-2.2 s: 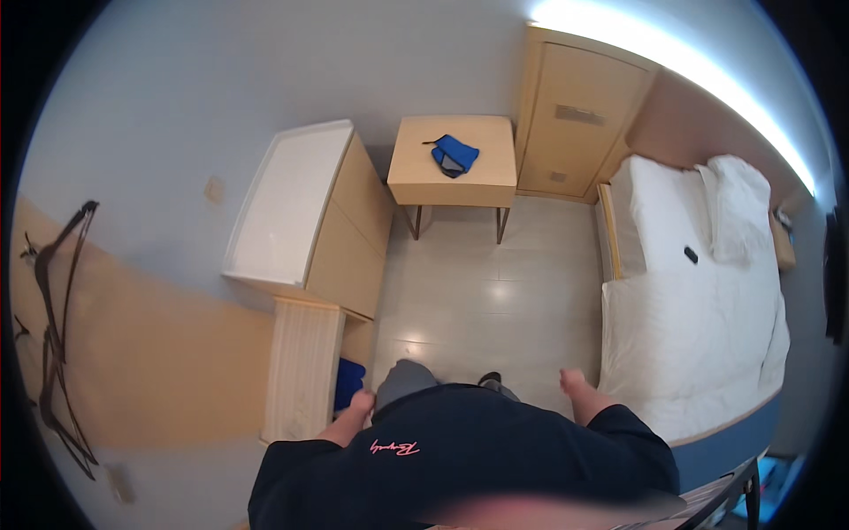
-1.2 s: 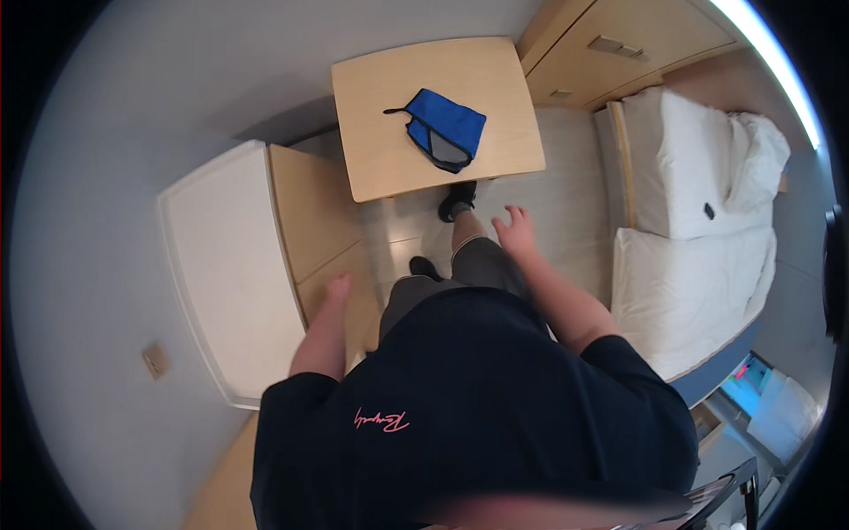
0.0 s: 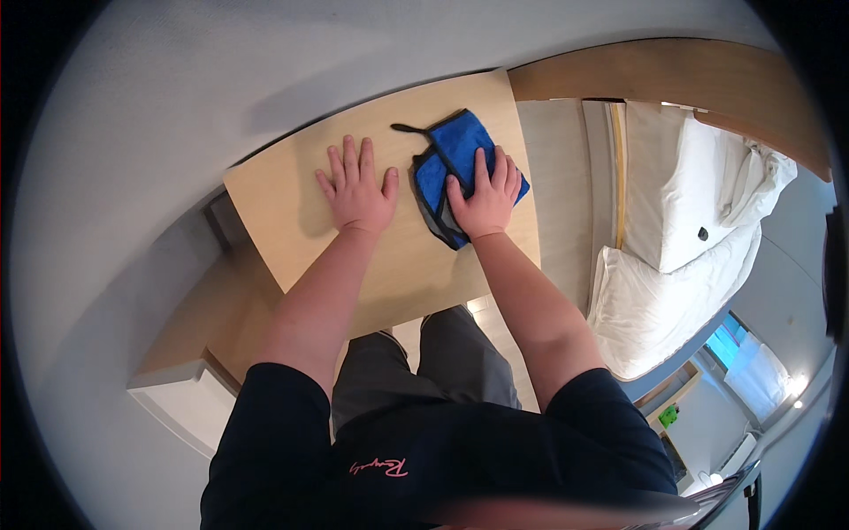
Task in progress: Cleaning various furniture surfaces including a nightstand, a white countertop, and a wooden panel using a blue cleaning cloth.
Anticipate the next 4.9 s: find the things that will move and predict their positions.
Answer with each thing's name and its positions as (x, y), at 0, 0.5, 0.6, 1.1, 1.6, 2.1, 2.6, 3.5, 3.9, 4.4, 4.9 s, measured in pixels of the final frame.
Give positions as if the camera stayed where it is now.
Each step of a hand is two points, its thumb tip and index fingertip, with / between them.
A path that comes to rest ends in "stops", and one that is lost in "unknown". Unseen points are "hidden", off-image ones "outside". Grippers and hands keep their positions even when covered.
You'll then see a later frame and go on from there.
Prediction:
blue cleaning cloth with black trim: (466, 176) (470, 136) (465, 130) (465, 126) (481, 170) (477, 138) (468, 137) (472, 139) (479, 162) (482, 136) (481, 153)
left hand: (390, 172)/(363, 140) (411, 148)/(370, 126) (407, 147)/(367, 124) (403, 151)/(360, 127) (406, 148)/(364, 125) (405, 148)/(365, 125) (403, 148)/(364, 124) (406, 147)/(366, 123) (404, 147)/(364, 124) (430, 173)/(400, 144) (427, 182)/(396, 152)
right hand: (450, 181)/(477, 151) (460, 140)/(465, 112) (452, 134)/(456, 105) (434, 135)/(455, 91) (456, 186)/(481, 146) (449, 150)/(475, 111) (442, 149)/(463, 108) (446, 148)/(470, 109) (452, 176)/(474, 135) (456, 139)/(481, 103) (456, 159)/(479, 121)

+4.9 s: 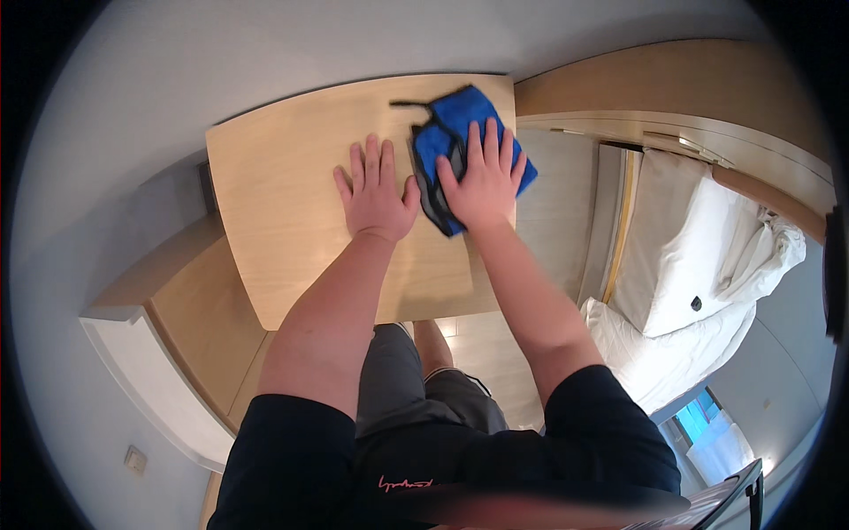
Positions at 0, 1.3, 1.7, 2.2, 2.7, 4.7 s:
blue cleaning cloth with black trim: (470, 156) (475, 224) (471, 158) (470, 224) (469, 233) (447, 127)
right hand: (444, 160)/(478, 125) (453, 230)/(487, 195) (445, 165)/(481, 130) (446, 234)/(473, 194) (446, 242)/(479, 210) (420, 130)/(456, 94)

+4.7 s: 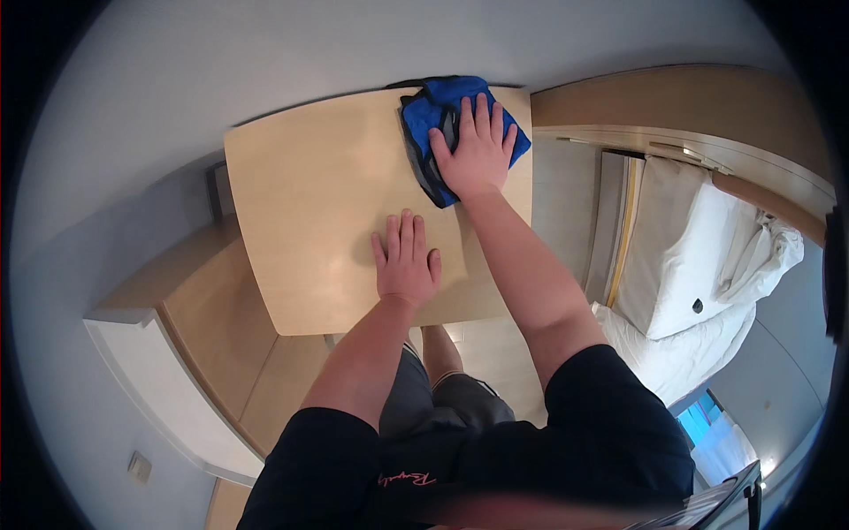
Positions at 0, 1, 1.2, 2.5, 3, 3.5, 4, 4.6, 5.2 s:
blue cleaning cloth with black trim: (459, 136) (446, 146) (446, 146) (429, 146) (403, 211) (412, 146) (396, 202) (415, 238) (402, 179)
right hand: (435, 139)/(469, 105) (495, 174)/(519, 152) (491, 177)/(516, 152) (484, 180)/(507, 153) (476, 173)/(500, 146) stops

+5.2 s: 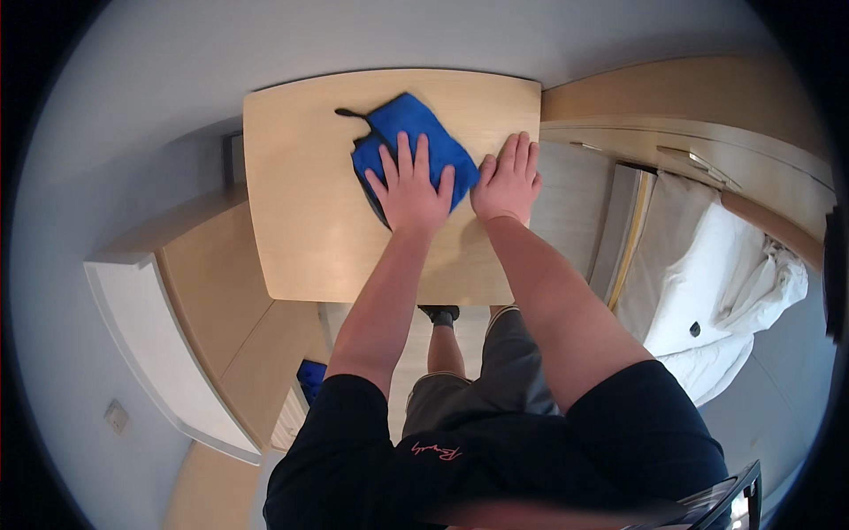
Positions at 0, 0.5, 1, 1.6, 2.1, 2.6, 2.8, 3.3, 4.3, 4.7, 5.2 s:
blue cleaning cloth with black trim: (411, 159) (423, 250) (403, 168) (403, 134) (378, 188) (366, 175) (361, 161) (349, 124) (365, 130) (381, 222) (372, 150)
left hand: (446, 175)/(416, 142) (457, 262)/(433, 231) (441, 181)/(407, 150) (440, 142)/(410, 109) (413, 194)/(380, 165) (401, 179)/(368, 151) unknown
right hand: (488, 158)/(514, 135) (488, 158)/(516, 136) (490, 157)/(518, 135) (486, 161)/(514, 138) (469, 171)/(485, 139) (452, 168)/(446, 141) (450, 149)/(445, 118) stops

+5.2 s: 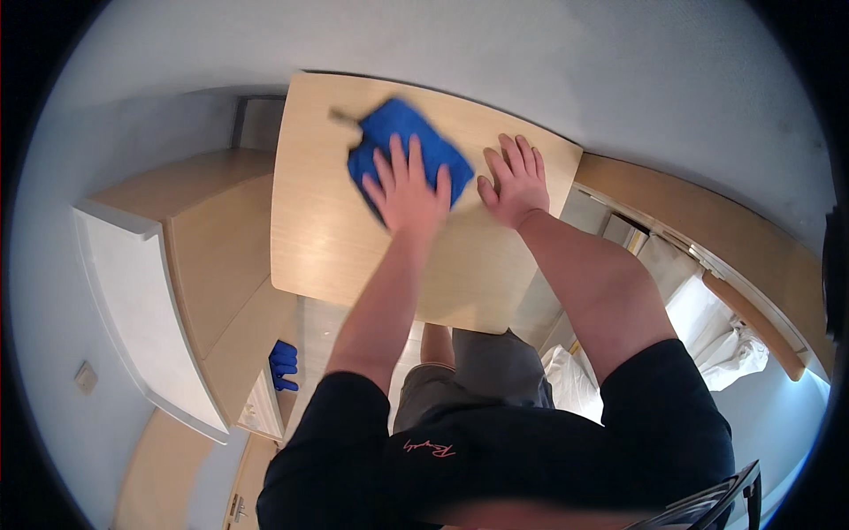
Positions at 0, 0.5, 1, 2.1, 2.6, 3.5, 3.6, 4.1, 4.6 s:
blue cleaning cloth with black trim: (406, 163) (409, 193) (410, 208) (397, 259) (379, 263) (384, 261) (384, 252) (331, 164) (388, 128)
left hand: (442, 175)/(409, 144) (444, 203)/(412, 170) (446, 220)/(414, 188) (431, 263)/(396, 240) (406, 255)/(366, 247) (415, 260)/(377, 244) (420, 257)/(385, 233) (366, 170)/(333, 141) (421, 144)/(417, 101)
right hand: (484, 181)/(488, 152) (480, 181)/(484, 151) (483, 181)/(487, 151) (482, 179)/(485, 149) (485, 174)/(489, 143) (483, 173)/(478, 147) (470, 175)/(469, 147) (429, 188)/(441, 157) (428, 191)/(444, 162)

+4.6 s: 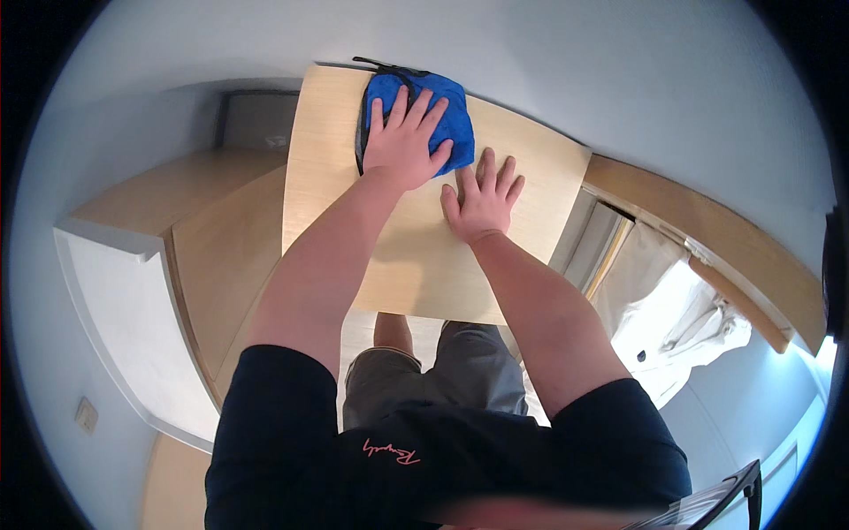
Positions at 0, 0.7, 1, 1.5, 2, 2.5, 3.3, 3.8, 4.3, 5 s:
blue cleaning cloth with black trim: (413, 127) (391, 162) (397, 137) (376, 235) (388, 199) (383, 136) (375, 193) (385, 185) (363, 242) (349, 155)
left hand: (446, 144)/(443, 101) (426, 182)/(404, 141) (430, 157)/(407, 117) (409, 250)/(385, 215) (419, 216)/(395, 180) (416, 149)/(391, 113) (407, 209)/(380, 174) (418, 200)/(389, 164) (395, 250)/(365, 218) (389, 163)/(354, 134)
right hand: (449, 191)/(463, 162) (451, 190)/(464, 161) (450, 187)/(465, 156) (450, 188)/(463, 158) (449, 187)/(463, 157) (447, 189)/(460, 158) (449, 188)/(463, 158) (448, 189)/(460, 158) (443, 197)/(449, 166) (414, 174)/(426, 149)

